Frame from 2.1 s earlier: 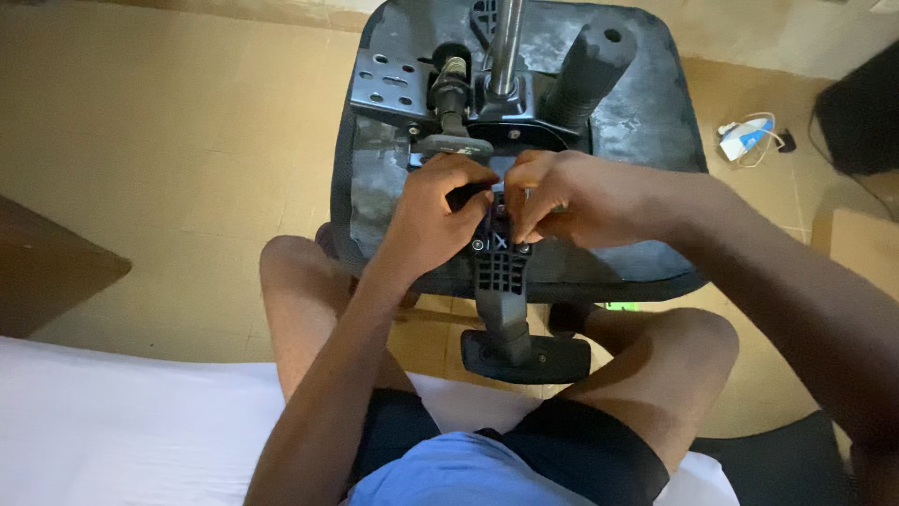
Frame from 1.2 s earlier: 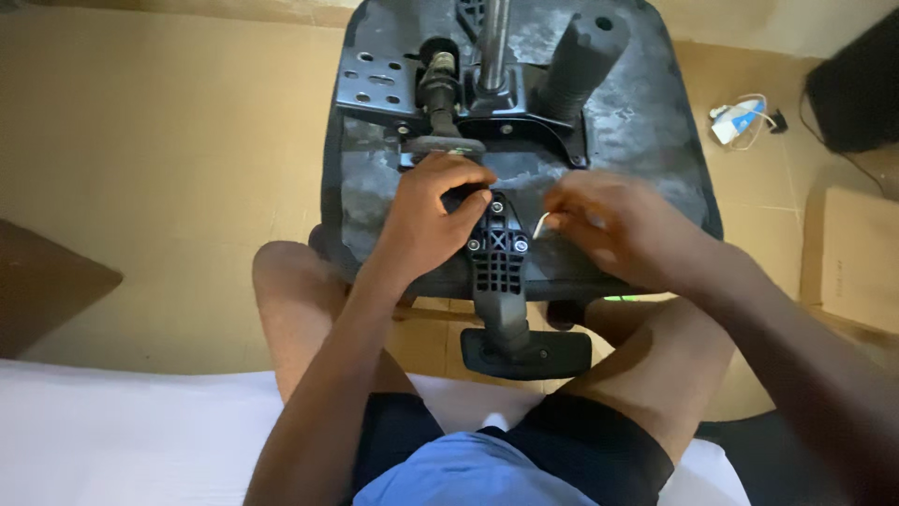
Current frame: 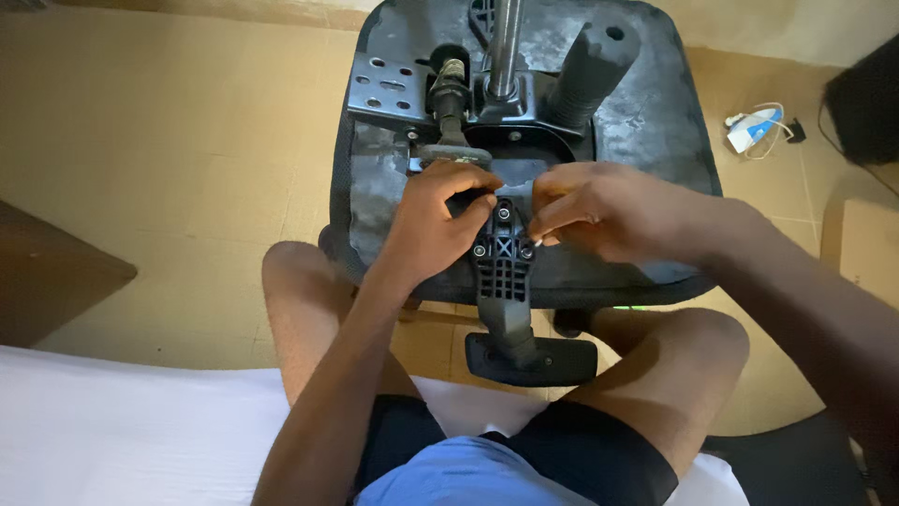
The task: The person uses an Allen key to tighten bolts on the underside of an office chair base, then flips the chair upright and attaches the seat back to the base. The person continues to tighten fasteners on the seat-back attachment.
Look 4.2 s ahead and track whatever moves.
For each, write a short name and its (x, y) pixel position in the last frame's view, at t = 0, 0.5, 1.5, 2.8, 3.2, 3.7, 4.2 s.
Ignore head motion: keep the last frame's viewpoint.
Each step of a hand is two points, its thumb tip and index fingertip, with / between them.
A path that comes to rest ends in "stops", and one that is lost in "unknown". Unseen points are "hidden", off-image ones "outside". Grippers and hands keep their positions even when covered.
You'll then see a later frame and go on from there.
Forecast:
left hand: (491, 198)/(496, 183) (492, 198)/(497, 181) (493, 201)/(497, 187) (492, 202)/(497, 186) (512, 265)/(506, 223) (507, 280)/(510, 240) (507, 281)/(514, 250)
right hand: (564, 247)/(525, 240) (539, 262)/(524, 224) (570, 257)/(542, 232) (522, 243)/(541, 248) (539, 239)/(543, 251) (564, 254)/(548, 232) (556, 254)/(545, 234)

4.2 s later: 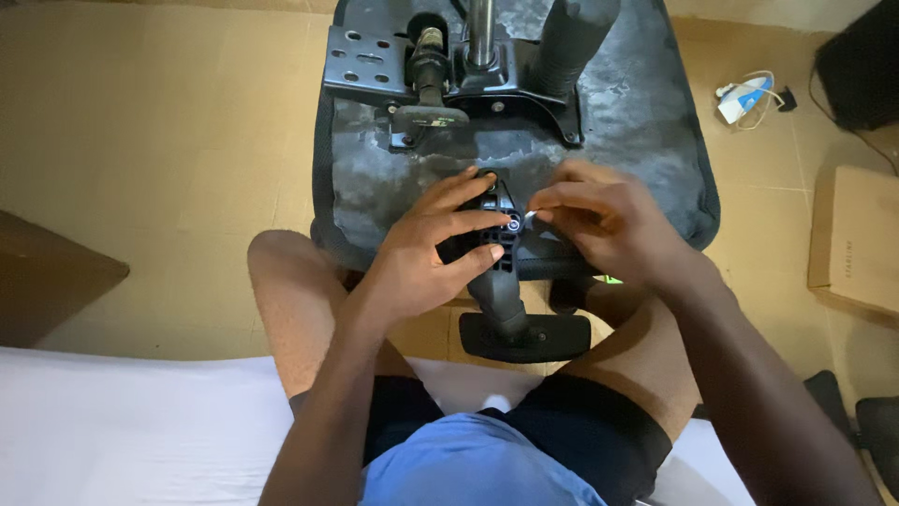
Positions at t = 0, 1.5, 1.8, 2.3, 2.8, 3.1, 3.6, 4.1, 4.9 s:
silver Allen key: (534, 214) (537, 184) (531, 208) (525, 212) (527, 223) (527, 198) (525, 208) stops
left hand: (496, 255)/(502, 224) (497, 255)/(499, 208) stops
right hand: (545, 225)/(533, 205) (548, 200)/(542, 179) (551, 220)/(532, 202) (551, 217)/(519, 201) (518, 227)/(530, 229) (542, 216)/(528, 189) (547, 220)/(524, 199) (539, 233)/(532, 213) (545, 219)/(527, 202)

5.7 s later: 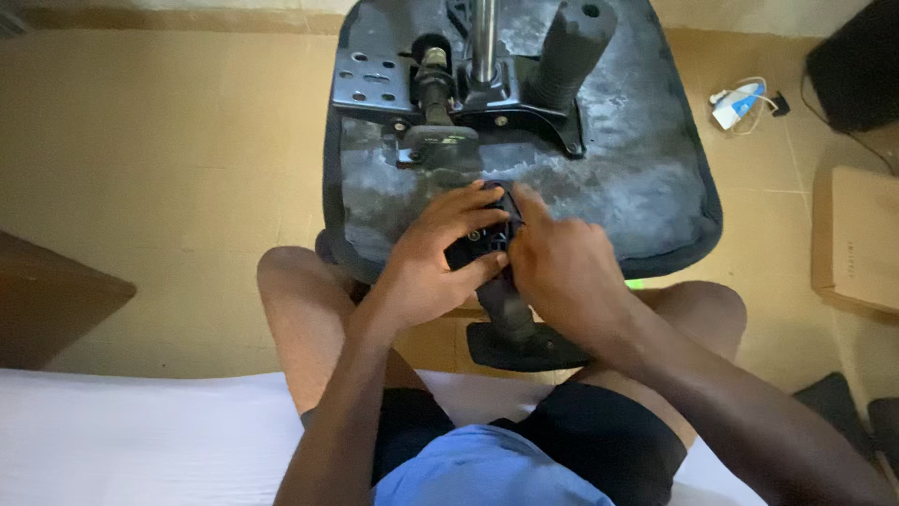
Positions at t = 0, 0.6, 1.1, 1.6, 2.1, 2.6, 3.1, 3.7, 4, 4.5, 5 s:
silver Allen key: (533, 219) (534, 216) (524, 223) (502, 222) (480, 221) (482, 220) (478, 222) (482, 221) (473, 215) (482, 222) (487, 220)
left hand: (503, 261)/(501, 218) (461, 223)/(476, 183) (449, 211)/(460, 170) (449, 214)/(460, 172) (442, 205)/(449, 171) (445, 206)/(455, 172) (445, 210)/(457, 178) (444, 208)/(457, 177) (450, 210)/(459, 186) (445, 205)/(456, 181) (443, 204)/(455, 183)
right hand: (523, 242)/(524, 192) (556, 227)/(538, 209) (548, 229)/(521, 217) (526, 225)/(543, 232) (499, 226)/(478, 215) (517, 228)/(478, 219) (526, 225)/(472, 217) (516, 235)/(507, 225) (487, 217)/(482, 205) (495, 227)/(479, 217) (476, 239)/(484, 229)

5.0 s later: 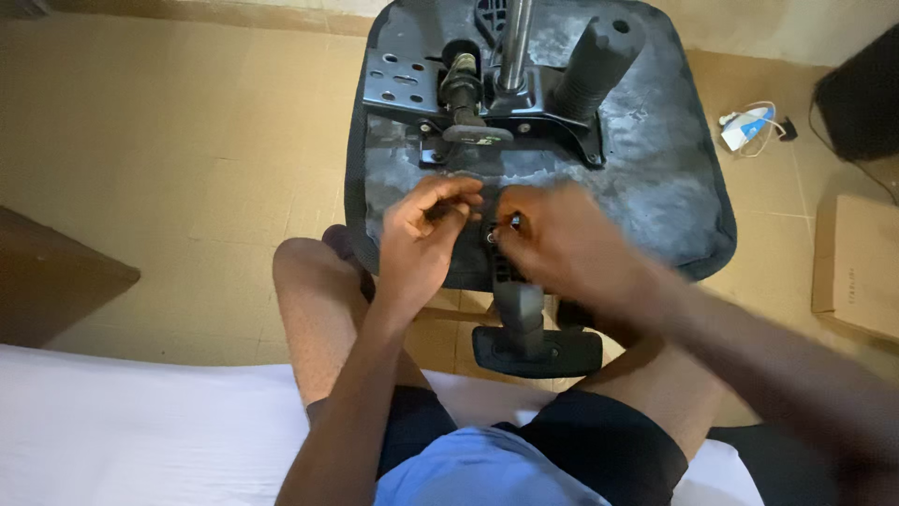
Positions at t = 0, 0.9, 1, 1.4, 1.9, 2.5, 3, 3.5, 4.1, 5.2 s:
left hand: (466, 205)/(480, 185) (427, 240)/(422, 210) (425, 240)/(422, 211) (422, 241)/(421, 213) (421, 240)/(422, 214) (417, 235)/(419, 211) (415, 238)/(420, 214) (416, 237)/(420, 214) (412, 237)/(418, 213) (482, 259)/(467, 219)
right hand: (498, 241)/(506, 231) (532, 230)/(516, 211) (530, 232)/(519, 222) (532, 223)/(512, 210) (519, 215)/(500, 206) (535, 229)/(540, 226) (526, 211)/(512, 199) (529, 216)/(512, 202) (509, 261)/(517, 253) (527, 215)/(519, 201)

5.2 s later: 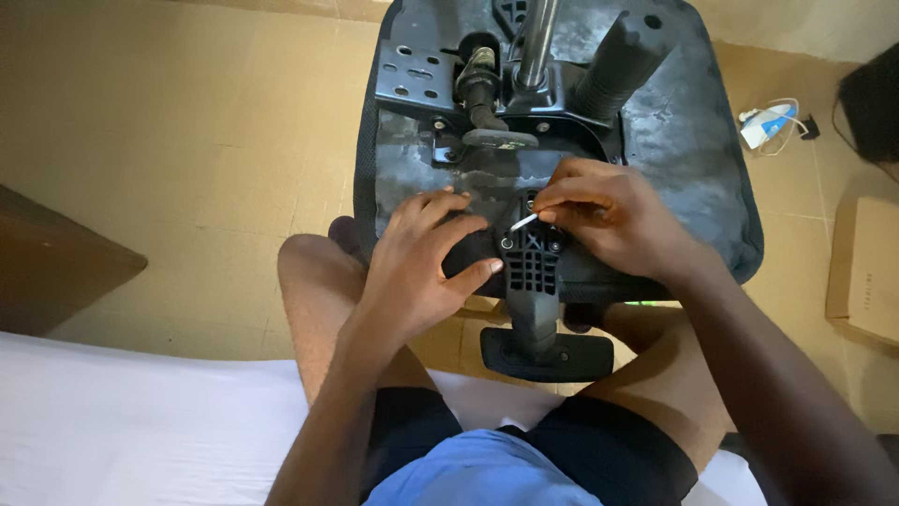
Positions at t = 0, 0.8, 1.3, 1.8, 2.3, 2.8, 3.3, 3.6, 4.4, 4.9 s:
silver Allen key: (527, 221) (520, 248) (534, 222) (525, 224) (520, 224) (515, 248) (532, 220) (528, 224) (517, 234) (510, 240)
right hand: (545, 221)/(537, 206) (522, 277)/(536, 281) (558, 229)/(552, 218) (562, 226)/(533, 208) (574, 230)/(532, 210) (507, 272)/(530, 284) (565, 227)/(547, 208) (564, 226)/(537, 211) (529, 292)/(529, 230) (526, 278)/(526, 257)

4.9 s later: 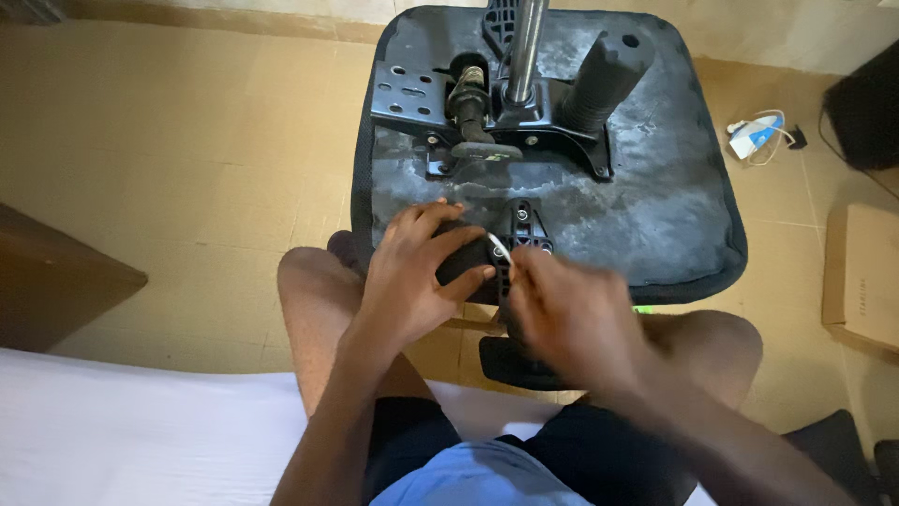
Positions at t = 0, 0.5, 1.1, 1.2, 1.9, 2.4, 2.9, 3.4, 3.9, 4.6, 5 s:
silver Allen key: (501, 249) (516, 230) (510, 229) (512, 232) (505, 251) (509, 245) (521, 227) (517, 230) (518, 229) (507, 250) (509, 247)
right hand: (518, 285)/(517, 265) (550, 232)/(527, 217) (536, 224)/(511, 213) (540, 226)/(517, 215) (502, 270)/(521, 293) (505, 262)/(526, 284) (551, 235)/(535, 221) (535, 231)/(523, 218) (530, 235)/(535, 218) (504, 263)/(526, 288) (515, 264)/(531, 274)

